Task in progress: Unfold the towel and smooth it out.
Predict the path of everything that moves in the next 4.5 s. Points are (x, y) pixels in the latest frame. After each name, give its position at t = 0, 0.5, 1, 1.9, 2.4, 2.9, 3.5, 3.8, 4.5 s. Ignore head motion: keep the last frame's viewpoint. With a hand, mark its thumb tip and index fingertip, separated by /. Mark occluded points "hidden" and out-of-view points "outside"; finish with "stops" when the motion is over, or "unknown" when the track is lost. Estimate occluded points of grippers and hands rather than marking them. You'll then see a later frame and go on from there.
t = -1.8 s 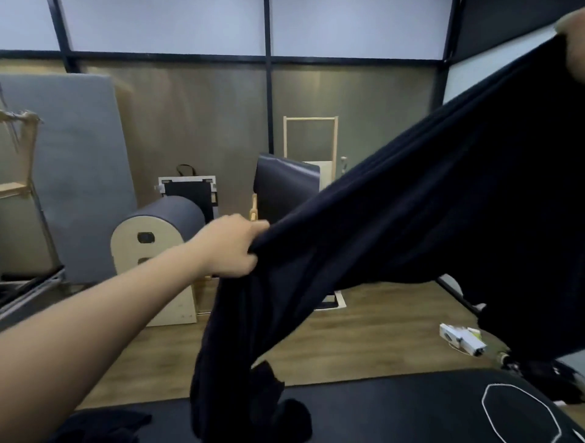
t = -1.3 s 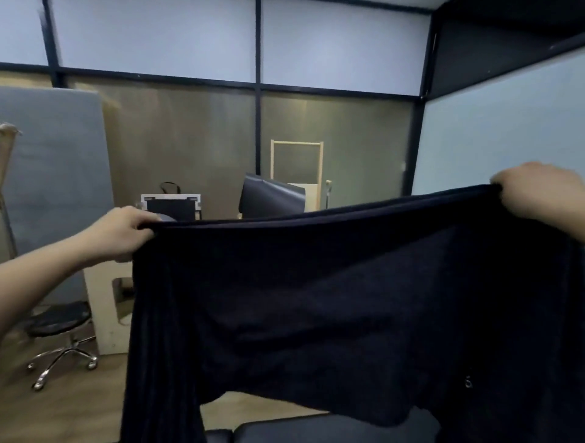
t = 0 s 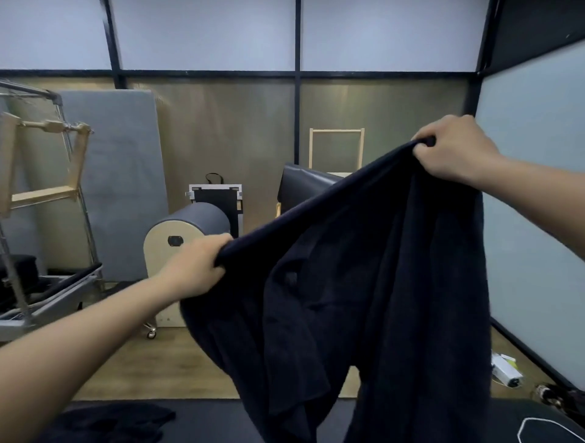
navy towel with white logo: (366, 292) (400, 300) (401, 311) (372, 319) (329, 325) (332, 325) (343, 328) (366, 344) (369, 411)
left hand: (220, 270)/(233, 257) (269, 360)/(279, 342) (358, 375)/(341, 361) (357, 356)/(319, 318) (241, 282)/(240, 264) (299, 286)/(273, 271) (267, 289)/(284, 270) (262, 334)/(273, 328) (212, 433)/(220, 432)
right hand: (418, 145)/(405, 147) (408, 142)/(396, 143) (401, 137)/(389, 135) (348, 155)/(338, 155) (339, 164)/(326, 167) (310, 172)/(296, 175) (367, 177)/(355, 178) (367, 176)/(354, 177) (360, 267)/(352, 269)

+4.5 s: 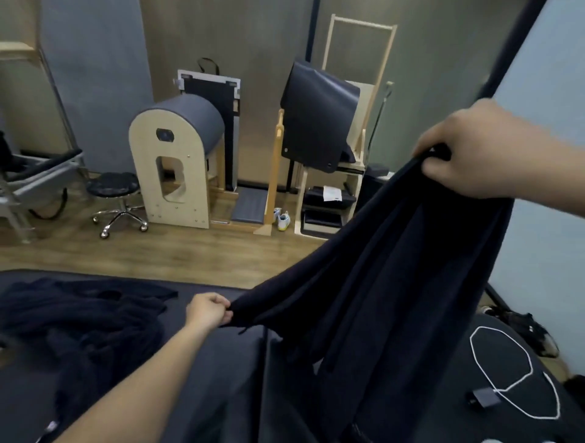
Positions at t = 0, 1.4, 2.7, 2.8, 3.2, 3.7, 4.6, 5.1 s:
navy towel with white logo: (384, 306) (364, 352) (358, 357) (359, 358) (362, 362) (354, 358) (285, 406) (268, 421)
left hand: (220, 310)/(227, 310) (257, 377)/(259, 371) (244, 340)/(250, 338) (262, 343)/(269, 351) (260, 355)/(264, 355) (190, 329)/(203, 335) (285, 361)/(273, 359) (248, 373)/(253, 369)
right hand: (425, 162)/(410, 166) (380, 246)/(374, 248) (363, 268)/(360, 272) (365, 274)/(362, 278) (374, 279)/(370, 281) (391, 279)/(385, 280) (299, 350)/(294, 343) (265, 376)/(253, 374)

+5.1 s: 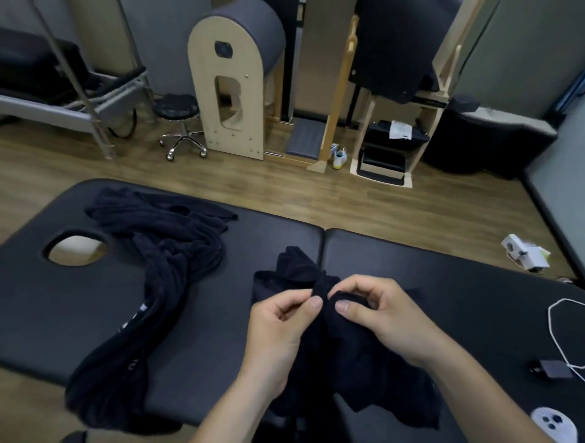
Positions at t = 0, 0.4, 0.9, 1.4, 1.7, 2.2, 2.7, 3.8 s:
navy towel with white logo: (338, 347) (338, 351) (346, 332) (302, 360) (302, 361) (306, 341) (281, 355) (400, 72)
left hand: (318, 299)/(324, 296) (314, 319)/(313, 302) (302, 357)/(297, 343) (153, 404)/(147, 400) (141, 422)/(130, 418) outside/(170, 439) outside outside
right hand: (336, 305)/(326, 302) (316, 319)/(320, 310) (299, 357)/(304, 351) (331, 367)/(335, 354) (370, 311)/(368, 313) (285, 240)/(281, 244) (248, 297)/(246, 300) outside

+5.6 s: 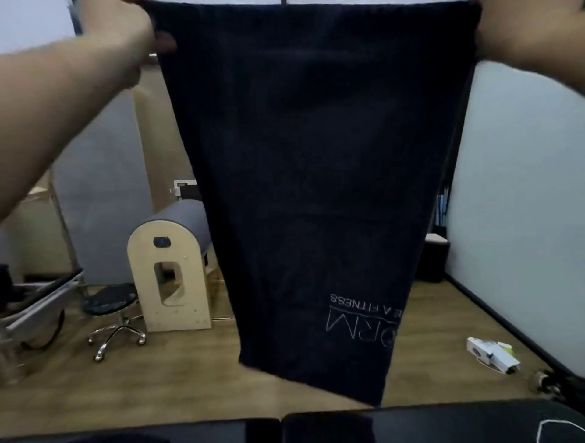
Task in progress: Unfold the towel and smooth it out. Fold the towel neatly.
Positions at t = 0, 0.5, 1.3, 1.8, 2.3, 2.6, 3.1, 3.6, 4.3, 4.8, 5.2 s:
navy towel with white logo: hidden (312, 396) outside outside outside outside outside outside outside outside outside

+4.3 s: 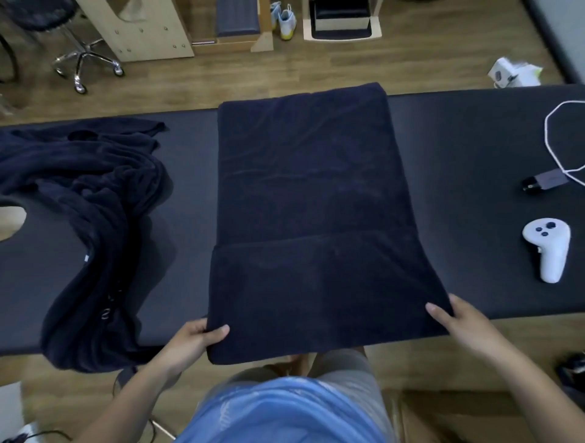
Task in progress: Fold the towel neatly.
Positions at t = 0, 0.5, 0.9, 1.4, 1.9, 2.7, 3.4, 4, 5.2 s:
navy towel with white logo: (315, 228) (316, 228) (314, 226) (316, 224) (316, 214) (316, 215) (316, 220) (306, 221) (310, 200)
left hand: (230, 329)/(237, 325) (236, 285)/(236, 279) (222, 268)/(223, 280) (211, 304)/(203, 305) (281, 284)/(273, 255) (265, 324)/(259, 291) (225, 327)/(219, 336) (179, 279)/(193, 263) (221, 249)/(221, 247)
right hand: (425, 305)/(424, 299) (402, 255)/(405, 262) (416, 250)/(418, 264) (429, 259)/(434, 258) (353, 274)/(353, 249) (388, 301)/(384, 272) (414, 289)/(418, 291) (445, 263)/(429, 260) (400, 245)/(402, 241)

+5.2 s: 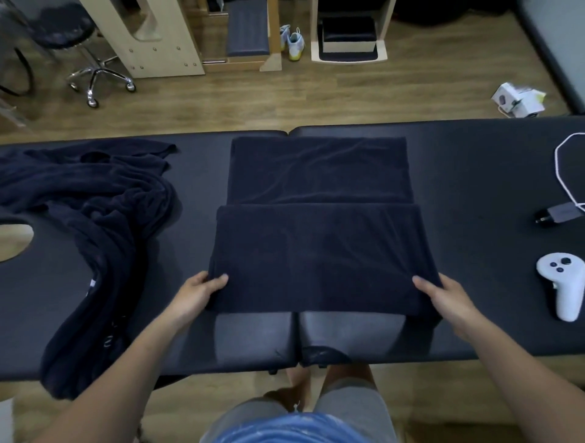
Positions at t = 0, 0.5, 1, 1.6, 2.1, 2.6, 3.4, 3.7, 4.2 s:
navy towel with white logo: (320, 228) (328, 275) (329, 275) (331, 275) (334, 312) (327, 315) (321, 234) (323, 261) (323, 265)
left hand: (229, 277)/(229, 274) (245, 306)/(235, 284) (287, 305)/(283, 277) (240, 341)/(224, 331) (203, 329)/(209, 317) (204, 365)/(221, 313) (229, 222)/(206, 230) (240, 277)/(217, 267) (321, 293)/(315, 261)
right hand: (412, 278)/(413, 272) (420, 291)/(425, 272) (377, 289)/(385, 259) (434, 330)/(449, 318) (515, 321)/(490, 285) (418, 394)/(420, 376) (409, 225)/(409, 236) (404, 301)/(409, 291) (333, 268)/(333, 243)

